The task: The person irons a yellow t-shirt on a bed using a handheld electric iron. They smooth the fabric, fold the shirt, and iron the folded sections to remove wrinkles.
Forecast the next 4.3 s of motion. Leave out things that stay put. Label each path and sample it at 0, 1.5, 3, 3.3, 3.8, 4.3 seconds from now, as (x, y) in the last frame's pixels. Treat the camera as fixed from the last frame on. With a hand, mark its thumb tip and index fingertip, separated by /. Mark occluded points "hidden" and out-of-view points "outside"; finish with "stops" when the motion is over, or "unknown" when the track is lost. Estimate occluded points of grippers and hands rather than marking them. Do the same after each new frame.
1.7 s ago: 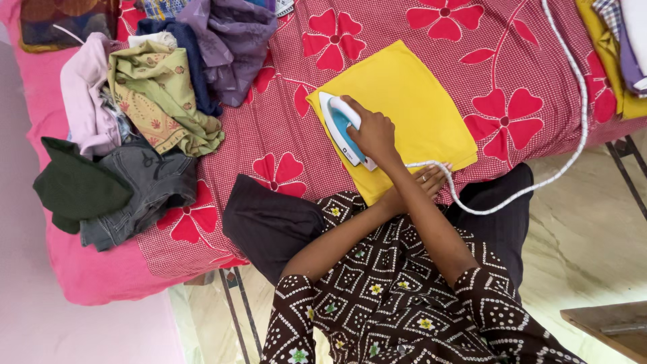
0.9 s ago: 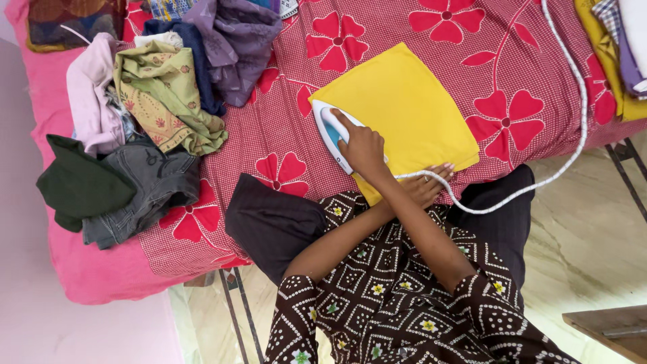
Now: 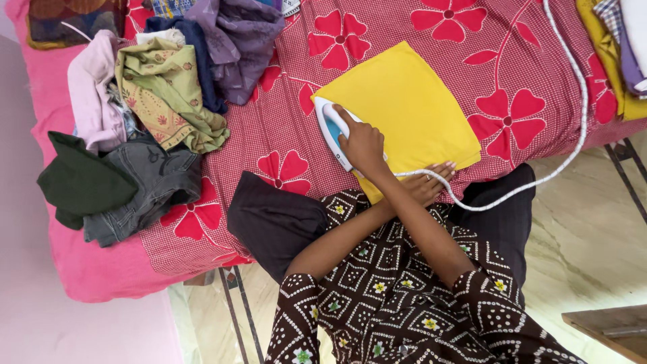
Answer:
white and teal electric iron: (338, 131) (354, 170) (355, 178) (363, 190) (378, 187) (385, 162)
left hand: (438, 191)/(454, 169) (328, 138)/(311, 107) (326, 133)/(312, 108) (327, 134)/(314, 110) (326, 132)/(310, 108) (335, 130)/(312, 107)
right hand: (342, 139)/(337, 104) (361, 182)/(347, 150) (360, 196)/(348, 164) (372, 212)/(360, 181) (400, 206)/(390, 172) (399, 176)/(392, 142)

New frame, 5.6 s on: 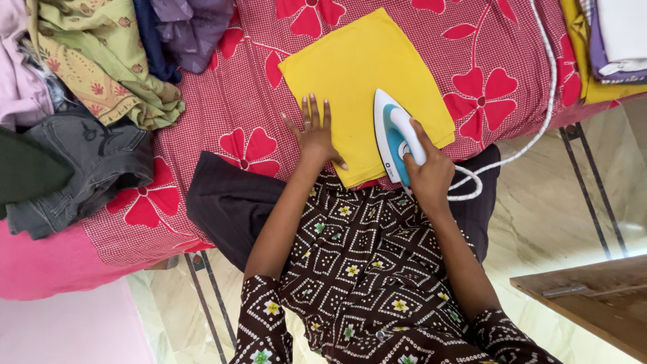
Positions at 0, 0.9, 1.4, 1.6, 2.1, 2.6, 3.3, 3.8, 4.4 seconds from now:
white and teal electric iron: (398, 138) (409, 137) (427, 134) (444, 130) (471, 133) (371, 149) (427, 126) (425, 122) (345, 148)
left hand: (343, 170)/(324, 100) (341, 169)/(321, 99) (340, 168)/(320, 98) (340, 167)/(321, 97) (339, 168)/(320, 97) (338, 164)/(313, 98) (334, 165)/(309, 98) (332, 154)/(297, 89) (319, 154)/(298, 91)
right hand: (408, 156)/(416, 120) (420, 154)/(429, 119) (437, 151)/(450, 115) (453, 143)/(469, 106) (475, 151)/(498, 115) (381, 166)/(378, 130) (438, 139)/(449, 103) (435, 142)/(447, 101) (353, 163)/(345, 127)

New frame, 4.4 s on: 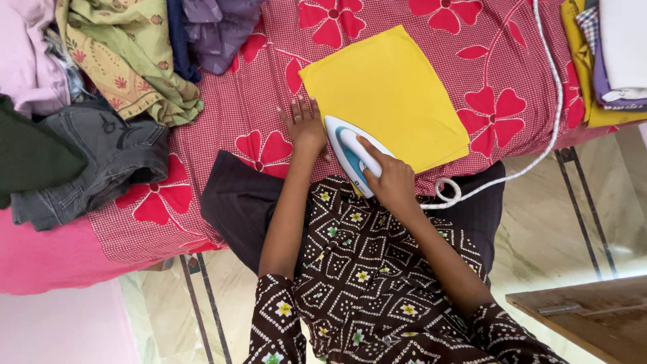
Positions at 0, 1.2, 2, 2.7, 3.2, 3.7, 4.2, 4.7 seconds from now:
white and teal electric iron: (356, 155) (526, 90) (516, 93) stops
folded yellow t-shirt: (385, 104) (385, 104) (399, 112) (394, 114) (397, 117) (428, 108) outside (390, 57)
left hand: (327, 160)/(311, 98) (313, 111)/(311, 82) (327, 88)/(321, 73) (410, 17)/(420, 11) (397, 15)/(400, 14) outside outside (311, 107)/(318, 101)
right hand: (364, 169)/(359, 134) (537, 96)/(565, 64) (439, 115)/(452, 116) (441, 131)/(439, 127) (448, 136)/(443, 130) (483, 118)/(485, 106) outside (454, 96)/(446, 84)

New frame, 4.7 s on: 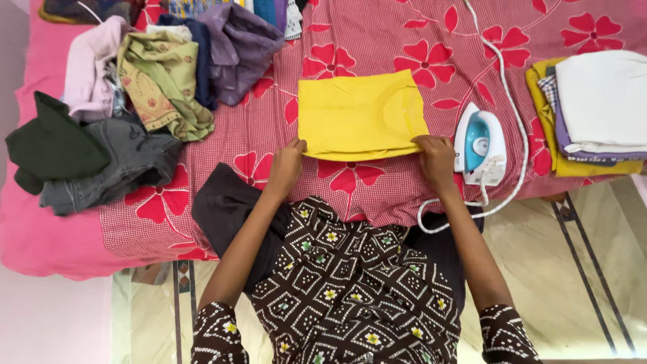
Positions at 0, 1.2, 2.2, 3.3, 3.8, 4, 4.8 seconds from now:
white and teal electric iron: (479, 145) (479, 145) (479, 145) (486, 135) (383, 154) (340, 164) (322, 153)
folded yellow t-shirt: (362, 115) (367, 136) (366, 138) (366, 133) stops
left hand: (298, 152)/(304, 148) (324, 188)/(322, 175) (316, 193)/(316, 187) (310, 183)/(302, 182) (316, 187)/(304, 186) (315, 189)/(305, 185) (316, 194)/(305, 184)
right hand: (423, 150)/(414, 140) (401, 180)/(402, 174) (413, 180)/(410, 177) (492, 142)/(514, 128) (389, 170)/(405, 146) (340, 174)/(351, 150) (316, 155)/(323, 132)

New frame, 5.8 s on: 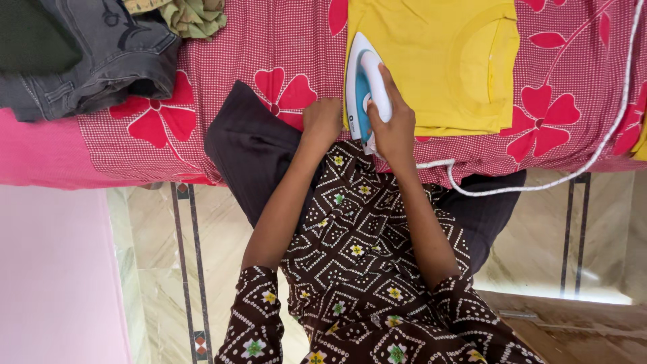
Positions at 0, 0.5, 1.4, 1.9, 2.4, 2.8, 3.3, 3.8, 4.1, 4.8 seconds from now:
white and teal electric iron: (367, 91) (369, 48) (382, 70) (398, 59) (407, 85) (410, 74) (424, 69) (432, 81) (439, 75) (448, 80)
left hand: (340, 118)/(335, 111) (343, 120)/(334, 112) (343, 123)/(335, 115) (344, 124)/(337, 118) (362, 72)/(349, 62) (378, 70)/(363, 33) stops
right hand: (371, 101)/(383, 62) (373, 53)/(386, 10) (384, 76)/(402, 37) (397, 58)/(419, 22) (401, 90)/(426, 58) (410, 77)/(433, 43) (425, 68)/(449, 33) (435, 84)/(459, 53) (441, 79)/(467, 47) (450, 81)/(478, 50)

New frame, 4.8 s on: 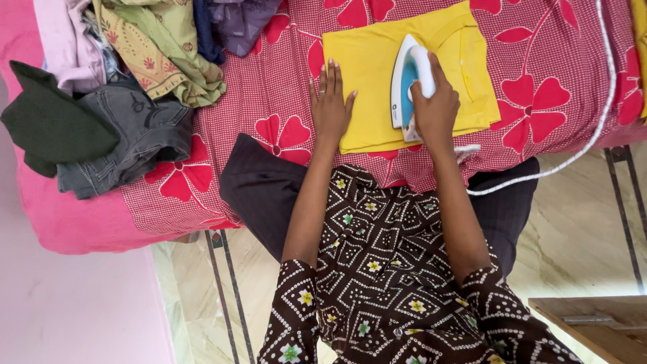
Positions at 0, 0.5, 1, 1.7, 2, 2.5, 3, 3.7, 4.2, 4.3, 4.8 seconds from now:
white and teal electric iron: (411, 84) (416, 79) (418, 98) (431, 84) (434, 64) (436, 81) (432, 120) (557, 81) (570, 76) (567, 74) (564, 78)
left hand: (355, 91)/(335, 65) (354, 90)/(333, 64) (354, 90)/(332, 64) (353, 90)/(332, 63) (354, 89)/(332, 63) (353, 89)/(331, 64) (354, 88)/(332, 61) (358, 85)/(336, 59) (461, 97)/(458, 85) (481, 98)/(477, 87) (503, 93)/(500, 88)
right hand: (415, 85)/(432, 51) (422, 75)/(440, 44) (424, 99)/(440, 68) (440, 82)/(459, 53) (441, 60)/(462, 29) (444, 77)/(465, 47) (436, 130)/(453, 99) (576, 80)/(602, 52) (583, 80)/(617, 50) (579, 79)/(612, 50) (573, 81)/(607, 51)

